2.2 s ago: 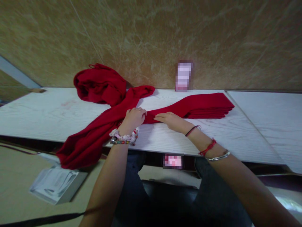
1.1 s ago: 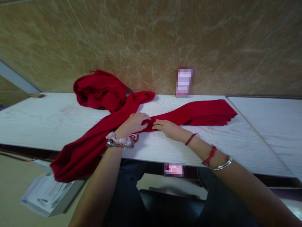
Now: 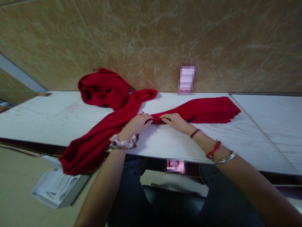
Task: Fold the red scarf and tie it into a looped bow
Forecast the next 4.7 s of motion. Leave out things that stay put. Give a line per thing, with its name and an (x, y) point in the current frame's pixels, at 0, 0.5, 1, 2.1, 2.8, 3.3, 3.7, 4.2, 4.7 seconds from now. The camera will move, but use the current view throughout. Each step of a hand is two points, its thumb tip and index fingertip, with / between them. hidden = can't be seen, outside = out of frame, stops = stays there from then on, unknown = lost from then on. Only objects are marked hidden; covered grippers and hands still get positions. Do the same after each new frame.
left hand: (151, 120)/(154, 120) (152, 117)/(155, 113) (154, 125)/(157, 123) (144, 122)/(150, 122) (148, 120)/(151, 120) (146, 121)/(148, 118) (131, 119)/(131, 117) (127, 119)/(131, 121) (131, 120)/(135, 121)
right hand: (162, 119)/(157, 120) (165, 113)/(161, 114) (164, 110)/(162, 109) (166, 120)/(159, 119) (160, 130)/(155, 123) (160, 131)/(155, 123) unknown

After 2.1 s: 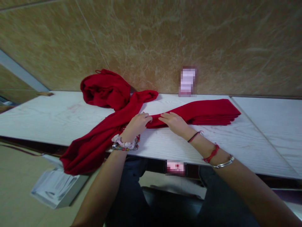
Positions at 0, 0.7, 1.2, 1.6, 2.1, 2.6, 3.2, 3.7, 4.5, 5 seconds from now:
left hand: (144, 123)/(150, 123) (149, 121)/(151, 121) (146, 122)/(148, 119) (131, 120)/(131, 118) (128, 120)/(132, 122) (131, 121)/(136, 122) (134, 126)/(141, 127) (128, 126)/(133, 128) (150, 120)/(152, 115) (160, 116)/(164, 110)
right hand: (166, 121)/(159, 120) (160, 132)/(156, 124) (160, 132)/(155, 124) unknown

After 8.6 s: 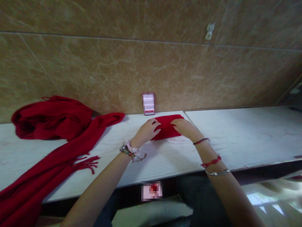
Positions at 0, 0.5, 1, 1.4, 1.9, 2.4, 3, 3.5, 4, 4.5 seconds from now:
red fringed scarf: (167, 126) (166, 126) (167, 127) (168, 126) (161, 128) (140, 136) (142, 136) (144, 135) stops
left hand: (159, 128)/(161, 124) (154, 129)/(157, 129) (152, 133)/(157, 133) (162, 136)/(163, 127) (152, 136)/(158, 128) (127, 147)/(133, 137) (137, 138)/(138, 129) (140, 142)/(138, 127) (134, 148)/(139, 130) (139, 145)/(138, 127)
right hand: (175, 124)/(169, 123) (182, 121)/(176, 119) (182, 124)/(177, 122) (179, 131)/(178, 127) (163, 138)/(162, 124) (152, 146)/(149, 132) (144, 136)/(144, 128) (152, 127)/(152, 116) (152, 144)/(149, 128) (151, 144)/(149, 128)

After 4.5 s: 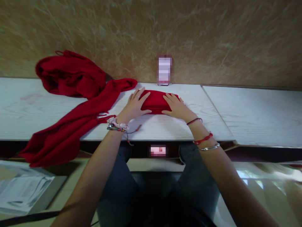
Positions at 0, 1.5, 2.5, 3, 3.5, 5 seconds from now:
red fringed scarf: (156, 102) (152, 94) (151, 94) (153, 93) (151, 95) (140, 103)
left hand: (150, 112)/(151, 93) (145, 98)/(141, 89) (142, 94)/(138, 86) (142, 93)/(139, 86) (133, 97)/(134, 86) (165, 108)/(169, 106)
right hand: (163, 112)/(161, 96) (168, 111)/(170, 103) (162, 110)/(164, 103) (172, 104)/(170, 100) (189, 98)/(182, 95) (172, 111)/(171, 103)

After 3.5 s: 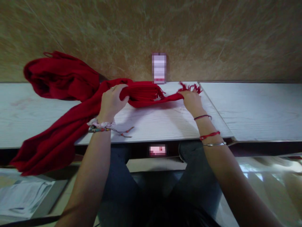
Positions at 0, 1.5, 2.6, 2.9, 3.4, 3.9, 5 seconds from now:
red fringed scarf: (146, 95) (136, 103) (135, 105) (136, 107) (131, 105) (133, 105) (126, 106)
left hand: (128, 97)/(128, 86) (161, 107)/(166, 104) (108, 108)/(115, 99) (107, 114)/(115, 104) (145, 117)/(148, 109) (148, 118)/(150, 111) (115, 107)/(118, 102)
right hand: (185, 95)/(179, 93) (169, 110)/(167, 101) (195, 109)/(191, 102) (204, 106)/(198, 101) (161, 112)/(159, 104) (205, 108)/(202, 102) (130, 109)/(124, 97)

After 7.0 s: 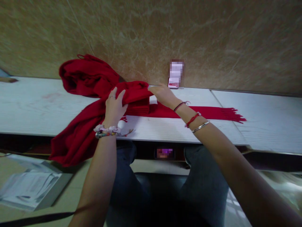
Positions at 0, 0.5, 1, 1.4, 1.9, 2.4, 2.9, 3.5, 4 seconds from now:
red fringed scarf: (141, 103) (158, 107) (164, 108) (157, 109) (153, 109) (154, 108) (152, 108) (155, 109) (156, 110)
left hand: (126, 104)/(126, 92) (141, 107)/(140, 96) (138, 109)/(135, 100) (117, 106)/(115, 102) (138, 110)/(144, 100) (157, 112)/(157, 105) (161, 114)/(160, 105) (156, 111)/(164, 105) (154, 112)/(162, 106)
right hand: (151, 95)/(146, 95) (207, 102)/(198, 98) (226, 103)/(217, 98) (214, 113)/(205, 108) (201, 113)/(195, 108) (193, 110)/(189, 108) (192, 114)/(188, 107) (207, 111)/(198, 106) (212, 115)/(201, 107)

